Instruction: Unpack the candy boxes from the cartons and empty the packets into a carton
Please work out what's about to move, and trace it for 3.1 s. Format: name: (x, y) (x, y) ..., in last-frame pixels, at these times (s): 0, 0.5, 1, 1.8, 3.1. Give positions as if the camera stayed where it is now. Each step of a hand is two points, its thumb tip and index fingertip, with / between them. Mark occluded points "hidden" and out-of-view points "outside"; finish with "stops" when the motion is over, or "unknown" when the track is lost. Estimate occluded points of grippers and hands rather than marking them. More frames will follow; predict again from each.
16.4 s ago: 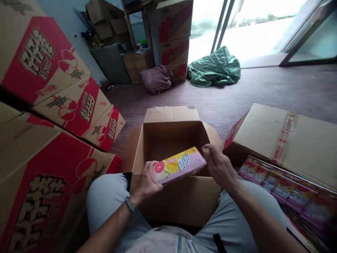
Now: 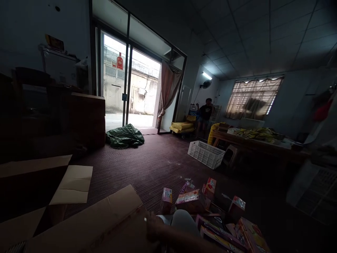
carton with red-printed tape: (97, 226) outside outside outside outside
small pale knife: (146, 219) (62, 247) hidden hidden outside
right hand: (148, 239)/(142, 218) (74, 237)/(62, 252) outside unknown

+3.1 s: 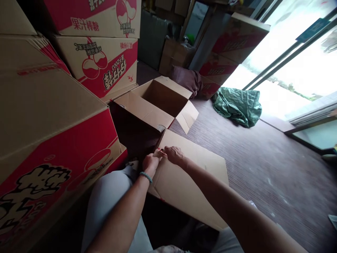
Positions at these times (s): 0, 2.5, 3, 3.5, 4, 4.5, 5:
carton with red-printed tape: (190, 179) (178, 178) (183, 181) (189, 186) (194, 178) (190, 180) (191, 178)
small pale knife: (162, 150) (230, 188) (225, 184) (220, 180) (215, 176) (221, 179) (227, 182)
right hand: (163, 152)/(166, 152) (228, 185)/(230, 194) unknown

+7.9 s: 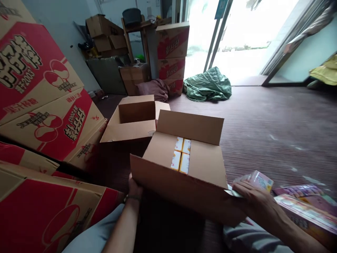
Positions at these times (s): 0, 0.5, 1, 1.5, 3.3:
carton with red-printed tape: (182, 165) (179, 183) (179, 180) (179, 167) hidden
left hand: (134, 171)/(141, 168) (83, 189)/(94, 180) (149, 186)/(133, 188) (147, 172)/(137, 181) unknown

